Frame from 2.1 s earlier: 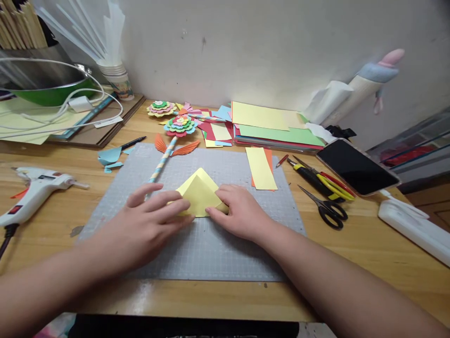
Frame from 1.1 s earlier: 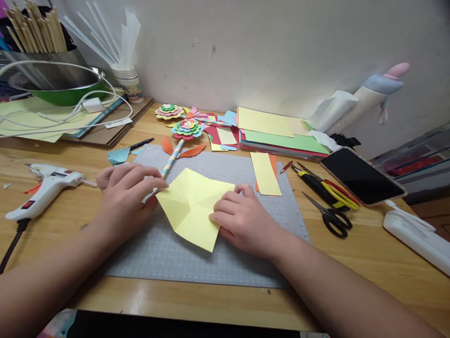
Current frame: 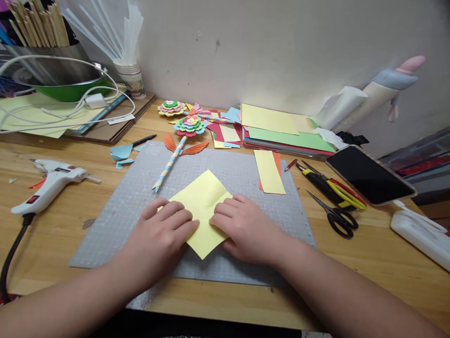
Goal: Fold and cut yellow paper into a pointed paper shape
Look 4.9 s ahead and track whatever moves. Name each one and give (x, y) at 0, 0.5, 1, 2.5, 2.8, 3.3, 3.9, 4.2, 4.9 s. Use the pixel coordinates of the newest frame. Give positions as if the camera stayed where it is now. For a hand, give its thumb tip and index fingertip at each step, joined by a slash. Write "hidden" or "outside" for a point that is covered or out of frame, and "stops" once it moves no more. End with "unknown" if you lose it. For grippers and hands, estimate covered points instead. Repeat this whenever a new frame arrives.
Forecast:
creased yellow origami paper square: (203, 213) (208, 195) (207, 196) (208, 195) (207, 195) (207, 196) (208, 195) (208, 196) (198, 200)
left hand: (187, 224)/(199, 228) (200, 206)/(186, 212) (195, 205)/(197, 182) (195, 222)/(201, 224) (191, 220)/(199, 226) (185, 222)/(198, 226) (193, 222)/(206, 223) (187, 223)/(197, 225) (176, 218)/(185, 222)
right hand: (218, 235)/(217, 230) (216, 205)/(227, 214) (214, 207)/(225, 212) (214, 207)/(226, 212) (214, 207)/(226, 211) (215, 207)/(226, 212) (215, 207)/(226, 212) (215, 210)/(226, 213) (225, 216)/(217, 219)

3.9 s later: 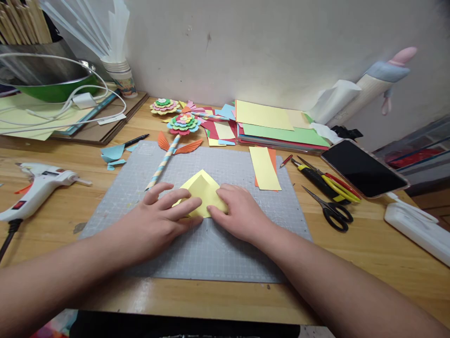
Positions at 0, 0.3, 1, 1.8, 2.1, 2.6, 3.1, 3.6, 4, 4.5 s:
creased yellow origami paper square: (202, 194) (203, 196) (192, 200) (198, 212) (198, 197) (199, 192) (198, 193) (200, 192) (207, 169) (204, 183)
left hand: (187, 223)/(201, 223) (182, 223)/(192, 225) (169, 219)/(178, 223) (180, 228)/(190, 229) (189, 219)/(190, 223) (186, 213)/(201, 207) (188, 230)/(203, 222) (181, 228)/(192, 229) (181, 173)/(180, 128) (191, 181)/(186, 162)
right hand: (210, 206)/(221, 211) (210, 209)/(221, 212) (220, 215)/(212, 219) (215, 232)/(209, 227) (210, 218)/(215, 222) (208, 206)/(225, 213) (208, 206)/(226, 212) (208, 207)/(223, 215) (240, 169)/(226, 174) (226, 179)/(220, 170)

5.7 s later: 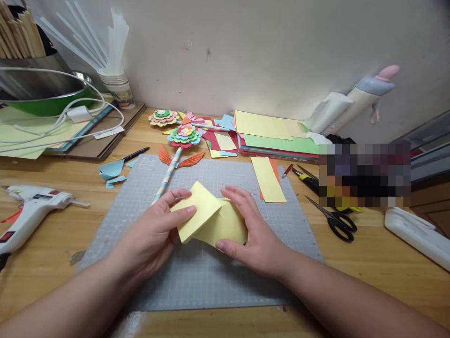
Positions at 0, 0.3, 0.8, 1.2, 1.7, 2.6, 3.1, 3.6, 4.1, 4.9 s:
creased yellow origami paper square: (211, 216) (216, 218) (212, 215) (204, 197) (216, 207) (221, 218) (222, 214) (215, 215) (205, 224) (209, 228)
left hand: (200, 208)/(190, 195) (205, 209)/(201, 208) (201, 209)/(189, 195) (175, 194)/(171, 182) (190, 197)/(180, 192) (209, 229)/(217, 210) (210, 224)/(206, 215) (206, 225)/(204, 213) (203, 222)/(203, 213) (214, 242)/(201, 224)
right hand: (215, 246)/(220, 193) (216, 243)/(220, 193) (232, 217)/(241, 178) (260, 185)/(234, 184) (237, 208)/(216, 204) (217, 239)/(208, 215) (212, 242)/(206, 221) (249, 216)/(235, 207) (221, 245)/(216, 223) (229, 236)/(233, 237)

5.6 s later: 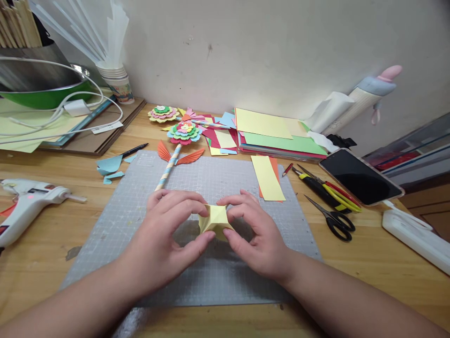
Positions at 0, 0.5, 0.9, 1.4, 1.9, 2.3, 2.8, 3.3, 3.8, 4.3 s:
creased yellow origami paper square: (216, 220) (218, 218) (215, 217) (217, 226) (218, 231) (217, 235) (218, 237) (215, 234) (217, 236) (218, 230)
left hand: (206, 227)/(208, 221) (202, 230)/(207, 224) (202, 228)/(205, 221) (207, 236)/(223, 229) (207, 236)/(223, 236) (209, 237)/(221, 241) (209, 240)/(220, 247) (211, 239)/(207, 237) (210, 239)/(216, 244) (210, 232)/(212, 239)
right hand: (227, 232)/(227, 228) (223, 230)/(223, 227) (223, 230)/(220, 230) (227, 233)/(223, 236) (227, 237)/(225, 240) (224, 243)/(226, 239) (224, 245)/(222, 244) (227, 236)/(226, 240) (227, 241)/(223, 242) (228, 235)/(227, 237)

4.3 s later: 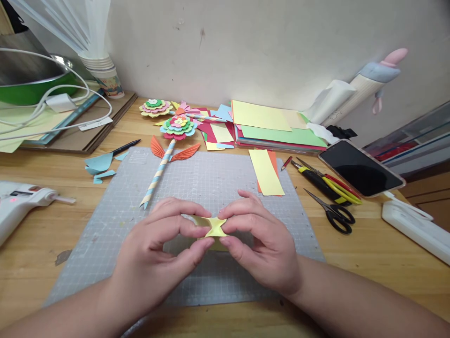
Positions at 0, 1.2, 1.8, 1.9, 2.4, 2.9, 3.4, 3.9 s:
creased yellow origami paper square: (214, 230) (215, 235) (212, 235) (212, 236) (214, 237) (212, 253) (211, 239) (211, 243)
left hand: (205, 232)/(207, 240) (207, 239)/(201, 256) (201, 238)/(210, 239) (200, 239)/(212, 244) (203, 241)/(213, 248) (204, 245)/(209, 253) (202, 237)/(214, 234) (212, 242)/(217, 243)
right hand: (224, 235)/(223, 237) (227, 239)/(229, 248) (222, 241)/(223, 247) (223, 243)/(222, 250) (221, 246)/(220, 251) (220, 252)/(216, 255) (222, 244)/(221, 245) (223, 245)/(221, 250)

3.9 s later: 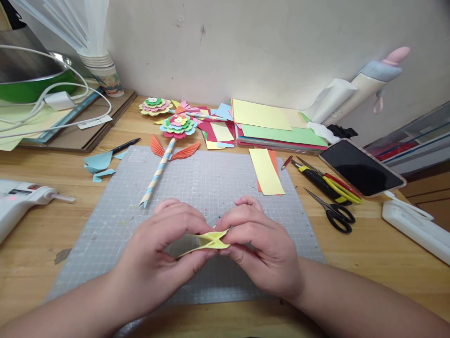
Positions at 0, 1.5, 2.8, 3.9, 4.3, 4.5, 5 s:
creased yellow origami paper square: (211, 241) (210, 245) (212, 244) (204, 226) (201, 237) (200, 238) (206, 234)
left hand: (212, 240)/(217, 242) (215, 247)/(220, 247) (211, 238)/(207, 245) (198, 228)/(196, 233) (214, 236)/(214, 245) (216, 240)/(215, 249) (192, 231)/(191, 235)
right hand: (224, 244)/(221, 249) (224, 242)/(217, 249) (231, 238)/(232, 243) (219, 229)/(215, 235) (211, 242)/(203, 247) (212, 247)/(207, 256) (213, 249)/(212, 259)

